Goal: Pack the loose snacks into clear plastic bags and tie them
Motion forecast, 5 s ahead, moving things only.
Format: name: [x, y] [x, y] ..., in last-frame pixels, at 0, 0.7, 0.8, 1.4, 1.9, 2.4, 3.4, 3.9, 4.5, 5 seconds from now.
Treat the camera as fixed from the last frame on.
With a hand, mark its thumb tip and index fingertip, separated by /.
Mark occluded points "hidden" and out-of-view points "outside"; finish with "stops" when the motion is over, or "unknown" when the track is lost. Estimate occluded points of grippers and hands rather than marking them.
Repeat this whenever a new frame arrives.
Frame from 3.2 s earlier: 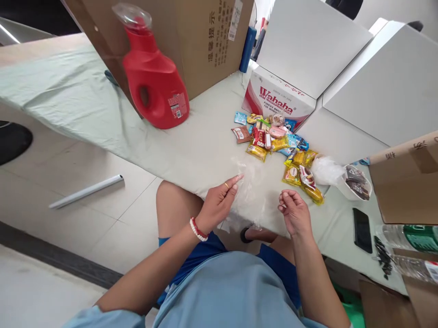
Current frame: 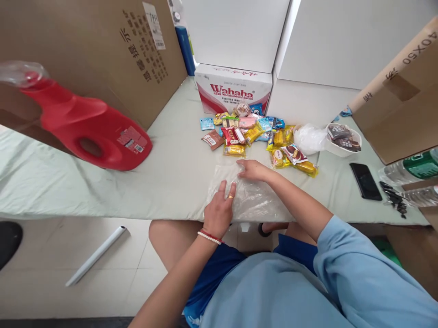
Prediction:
clear plastic wrap sheet: [245, 194] [238, 189] [237, 189] [230, 192] stops
pink snack packet: [247, 122] [247, 122] [247, 122] [247, 122] [247, 122] [247, 122] [245, 169] [242, 185] stops
brown snack packet: [240, 136] [240, 136] [240, 136] [244, 130] [258, 161] [264, 149] stops
left hand: [226, 200]/[233, 185] [228, 183]/[226, 171] [226, 182]/[223, 169] [228, 183]/[224, 169] [229, 183]/[224, 168] [228, 183]/[224, 169] [226, 181]/[223, 168] stops
right hand: [239, 175]/[236, 162] [264, 201]/[263, 186] [275, 196]/[274, 185] [241, 133]/[244, 129] [261, 159]/[260, 155] [274, 129]/[272, 126] [244, 179]/[242, 169] [245, 131]/[245, 120] [255, 115]/[252, 113] [239, 193]/[233, 177]

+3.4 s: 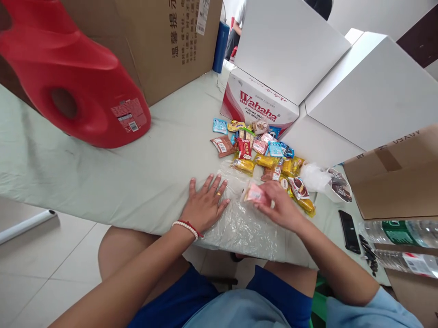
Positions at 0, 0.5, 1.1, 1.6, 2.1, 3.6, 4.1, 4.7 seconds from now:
clear plastic wrap sheet: [244, 219] [244, 219] [244, 219] [244, 219] [244, 219] [252, 221] [253, 207] [246, 201]
pink snack packet: [256, 193] [244, 209] [244, 209] [241, 206] [242, 206] [247, 210] stops
left hand: [228, 199]/[228, 182] [226, 198]/[227, 183] [225, 199]/[228, 183] [226, 199]/[228, 183] [226, 199]/[227, 182] [204, 247]/[212, 239] [216, 195]/[213, 196] [244, 223]/[255, 214]
right hand: [255, 206]/[253, 193] [258, 150]/[260, 139] [283, 142]/[280, 139] [239, 217]/[238, 196] [248, 216]/[243, 199] [266, 255]/[261, 252] [271, 204]/[268, 208] [255, 210]/[247, 210]

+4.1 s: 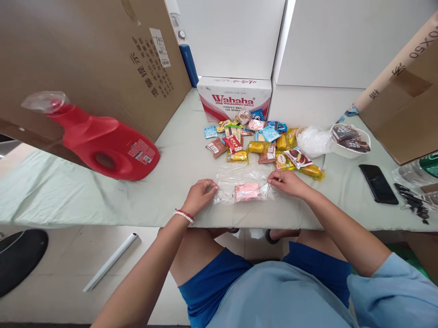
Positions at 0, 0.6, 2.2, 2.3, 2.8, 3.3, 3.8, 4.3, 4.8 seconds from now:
clear plastic wrap sheet: [245, 187] [235, 183] [240, 194] [244, 194] [254, 194] [251, 193] [245, 193] [242, 194] [253, 186]
left hand: [217, 187]/[217, 189] [243, 202]/[252, 193] [221, 175]/[216, 171] [233, 181]/[228, 170] [237, 197]/[248, 195] [238, 201]/[248, 194] [232, 205]/[244, 194] [227, 193]/[222, 192] [244, 195]/[248, 191]
right hand: [269, 181]/[268, 185] [254, 190]/[249, 192] [257, 200]/[242, 195] [256, 200]/[242, 195] [281, 216]/[273, 213] [273, 199]/[266, 191] [251, 198]/[241, 194] [250, 199]/[238, 198] [254, 200]/[243, 201]

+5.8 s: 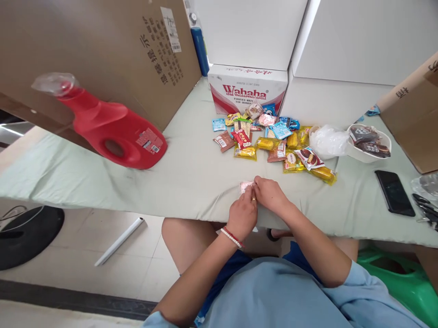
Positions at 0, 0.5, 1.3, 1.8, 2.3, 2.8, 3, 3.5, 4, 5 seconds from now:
clear plastic wrap sheet: [247, 187] [254, 191] [391, 152] [390, 145] [388, 139] stops
clear plastic wrap sheet: hidden hidden hidden hidden hidden hidden hidden [332, 139] [355, 133] [308, 226]
pink snack packet: [246, 187] [254, 191] [392, 151] [390, 145] [388, 139] stops
left hand: [251, 204]/[257, 192] [251, 192]/[249, 186] [246, 198]/[247, 194] [246, 198]/[248, 194] [245, 199]/[245, 195] [245, 199]/[245, 196] [245, 199]/[246, 197] [244, 199]/[245, 197] [245, 199]/[245, 197] [299, 223]/[293, 227]
right hand: [255, 185]/[255, 189] [258, 190]/[255, 192] [405, 151]/[401, 155] unknown

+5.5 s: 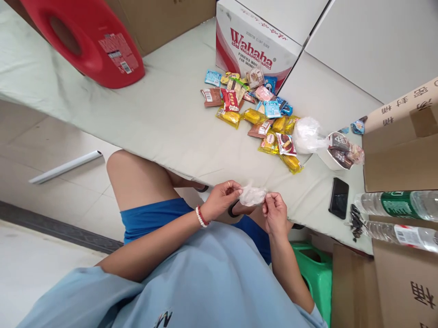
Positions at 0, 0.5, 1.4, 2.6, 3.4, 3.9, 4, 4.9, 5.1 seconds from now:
clear plastic wrap sheet: [253, 195] [254, 193] [255, 188] [261, 170] [244, 167] [233, 177] [231, 176] [219, 163] [216, 167]
left hand: [245, 190]/[241, 191] [243, 185]/[237, 187] [264, 204]/[258, 198] [241, 173]/[235, 177] [231, 176]/[227, 176] [212, 166]/[208, 167] [202, 162]/[199, 162] [208, 185]/[213, 190] [181, 182]/[187, 187]
right hand: [268, 193]/[267, 199] [268, 200]/[274, 190] [269, 187]/[268, 190] [253, 190]/[255, 181] [237, 177]/[240, 180] [258, 167]/[260, 171] [265, 161]/[267, 166] [254, 143]/[261, 149] [260, 148]/[266, 153]

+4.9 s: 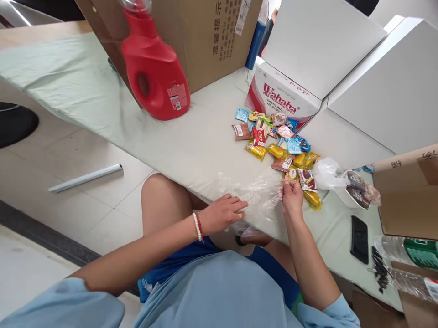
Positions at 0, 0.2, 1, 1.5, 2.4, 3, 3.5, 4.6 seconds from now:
clear plastic wrap sheet: [252, 196] [248, 200] [255, 200] [254, 202] [250, 187] stops
pink snack packet: [285, 131] [285, 131] [285, 131] [285, 131] [285, 131] [280, 131] [286, 139] [253, 186]
left hand: [241, 217]/[245, 223] [215, 212]/[221, 217] [239, 181]/[238, 168] [239, 182]/[248, 175] [235, 174]/[241, 164] stops
right hand: [284, 179]/[287, 184] [287, 183]/[290, 187] [292, 203]/[296, 203] [267, 199]/[262, 193] [298, 206]/[294, 202] [279, 136]/[287, 130] [282, 145]/[287, 145] [278, 120]/[283, 120]

